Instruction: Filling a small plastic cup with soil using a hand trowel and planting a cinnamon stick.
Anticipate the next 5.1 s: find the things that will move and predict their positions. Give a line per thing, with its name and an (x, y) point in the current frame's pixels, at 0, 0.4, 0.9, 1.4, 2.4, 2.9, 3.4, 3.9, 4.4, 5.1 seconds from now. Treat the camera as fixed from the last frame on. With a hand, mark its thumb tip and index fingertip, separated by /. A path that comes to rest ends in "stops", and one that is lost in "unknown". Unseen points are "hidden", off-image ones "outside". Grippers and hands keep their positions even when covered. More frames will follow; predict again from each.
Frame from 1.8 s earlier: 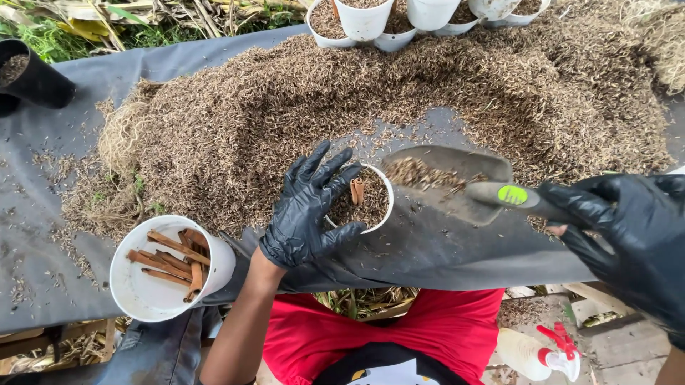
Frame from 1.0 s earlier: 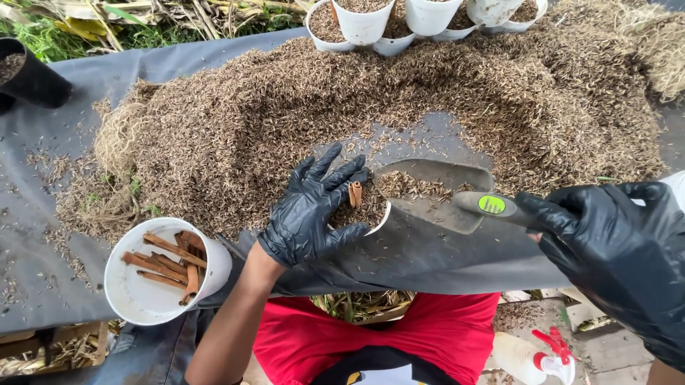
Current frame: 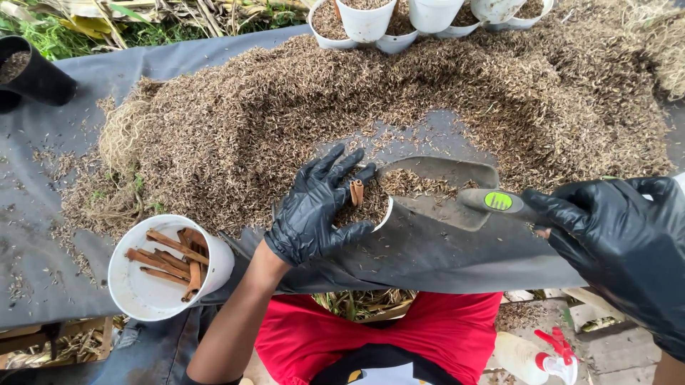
grey hand trowel with green accents: (473, 198) (460, 187) (465, 186) (463, 183) (439, 158) (422, 164) (409, 170) (417, 163) (438, 178) (450, 190)
left hand: (370, 221)/(373, 167) (366, 232)/(353, 170) (391, 218)/(339, 157) (397, 225)/(339, 155) (373, 227)/(342, 169) (372, 228)/(325, 174) (367, 224)/(326, 175) (360, 232)/(340, 188) (362, 239)/(351, 195) (355, 238)/(341, 196)
right hand: (545, 225)/(528, 191) (531, 198)/(501, 181) (534, 195)/(541, 180) (511, 198)/(559, 186) (479, 175)/(528, 190) (456, 175)/(507, 191) (450, 187)/(494, 186) (460, 182)/(499, 172) (503, 204)/(506, 178) (523, 216)/(497, 187)

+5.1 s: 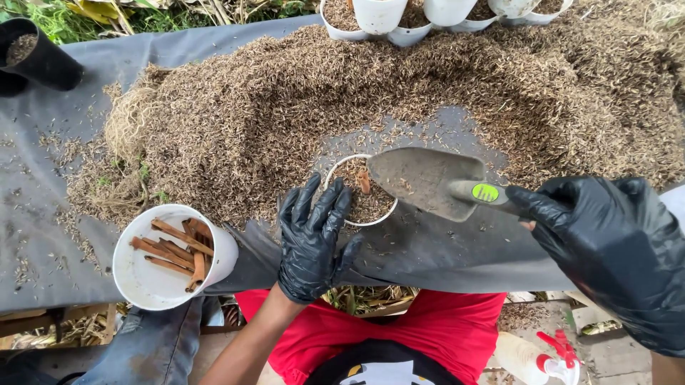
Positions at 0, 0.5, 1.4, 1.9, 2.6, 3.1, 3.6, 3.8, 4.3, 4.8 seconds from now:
grey hand trowel with green accents: (460, 190) (455, 179) (471, 204) (460, 196) (457, 184) (480, 167) (471, 161) (472, 160) stops
left hand: (362, 235)/(350, 192) (370, 241)/(373, 211) (367, 243)/(357, 203) (371, 234)/(358, 185) (368, 229)/(356, 178) (368, 231)/(351, 173) (375, 254)/(365, 206) (376, 254)/(371, 209) (373, 249)/(354, 200) (377, 240)/(351, 189)
right hand: (535, 220)/(509, 189) (528, 196)/(504, 172) (548, 229)/(531, 196) (529, 211)/(512, 187) (530, 200)/(512, 174) (527, 188)/(524, 160) (503, 187)/(505, 161) (503, 188)/(507, 164) (408, 248)/(403, 192) (377, 242)/(379, 180)

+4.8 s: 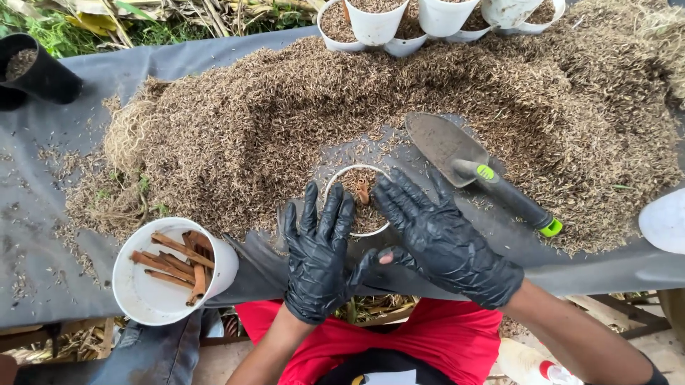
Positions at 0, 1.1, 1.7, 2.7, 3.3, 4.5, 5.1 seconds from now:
left hand: (378, 247)/(351, 198) (373, 250)/(345, 201) (382, 235)/(348, 170) (373, 240)/(355, 178) (372, 256)/(368, 214) (366, 253)/(362, 203) (361, 245)/(364, 201)
right hand: (378, 250)/(379, 189) (381, 240)/(381, 177) (369, 238)/(363, 179) (378, 223)/(362, 178) (370, 267)/(370, 208) (384, 239)/(375, 186) (374, 226)/(365, 191)

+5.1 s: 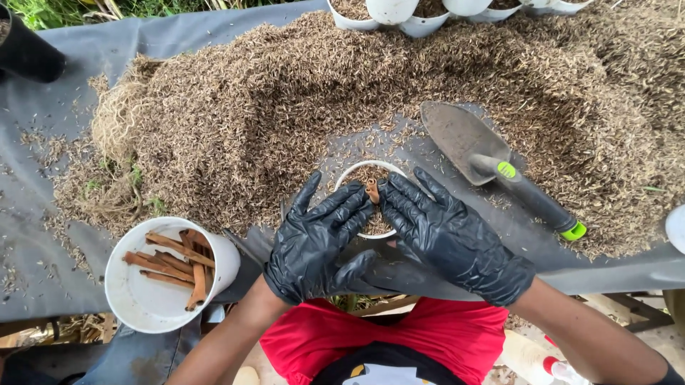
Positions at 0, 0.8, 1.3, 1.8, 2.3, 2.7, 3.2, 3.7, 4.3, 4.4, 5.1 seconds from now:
small white cup with soil and cinnamon stick: (372, 199) (372, 199) (372, 199) (372, 199) (372, 199) (372, 199) (372, 199) (372, 199) (372, 199) (372, 199) (399, 201)
left hand: (372, 250)/(377, 201) (360, 251)/(370, 217) (366, 263)/(376, 220) (379, 249)/(374, 184) (375, 245)/(369, 170) (373, 238)/(373, 179) (368, 261)/(366, 215) (360, 243)/(370, 224) (309, 221)/(318, 208) (302, 218)/(304, 202) (384, 240)/(356, 185)
right hand: (387, 230)/(379, 192) (376, 253)/(363, 222) (376, 259)/(368, 223) (382, 241)/(384, 184) (394, 219)/(382, 180) (390, 218)/(376, 179) (394, 264)/(385, 211) (391, 256)/(380, 221) (434, 202)/(437, 195) (441, 198)/(437, 189) (383, 244)/(431, 139)

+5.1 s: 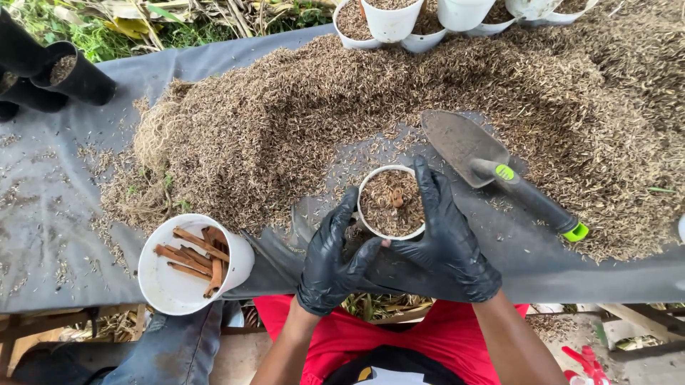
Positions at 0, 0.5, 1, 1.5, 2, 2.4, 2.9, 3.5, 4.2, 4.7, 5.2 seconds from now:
small white cup with soil and cinnamon stick: (393, 202) (404, 208) (399, 216) stops
left hand: (379, 238)/(352, 187) (370, 243)/(350, 198) (393, 252)/(364, 198) (404, 250)/(384, 182) (401, 248)/(388, 183) (404, 246)/(394, 185) (347, 238)/(350, 227) (390, 260)/(392, 242) (388, 253)/(393, 238) (395, 252)/(398, 219) (396, 251)/(398, 216)
right hand: (379, 242)/(419, 144) (391, 248)/(434, 168) (388, 255)/(422, 178) (396, 253)/(410, 186) (393, 243)/(410, 180) (389, 245)/(397, 183) (457, 236)/(457, 233) (393, 270)/(400, 251) (402, 258)/(402, 242) (399, 255)/(397, 231) (398, 257)/(398, 231)

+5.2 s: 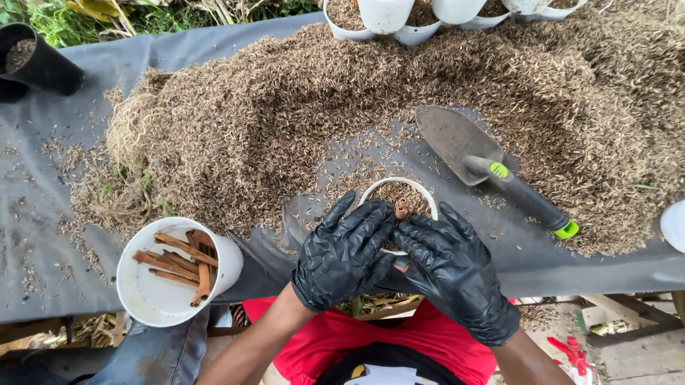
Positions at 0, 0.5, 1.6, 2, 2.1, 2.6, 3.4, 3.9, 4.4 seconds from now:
small white cup with soil and cinnamon stick: (398, 215) (398, 215) (398, 215) (404, 212) (402, 207) (411, 211) (407, 213) (412, 208) (460, 154)
left hand: (394, 253)/(397, 217) (400, 265)/(398, 204) (329, 227)/(328, 198) (395, 248)/(374, 193) (396, 246)/(375, 192) (393, 243)/(376, 185) (379, 244)/(362, 194) (394, 242)/(382, 183) (430, 191)/(415, 145)
right hand: (396, 258)/(397, 232) (408, 258)/(408, 214) (444, 220)/(451, 190) (387, 255)/(418, 159) (393, 252)/(419, 160) (395, 259)/(427, 169) (385, 236)/(422, 160) (395, 249)/(430, 152) (437, 201)/(507, 108)

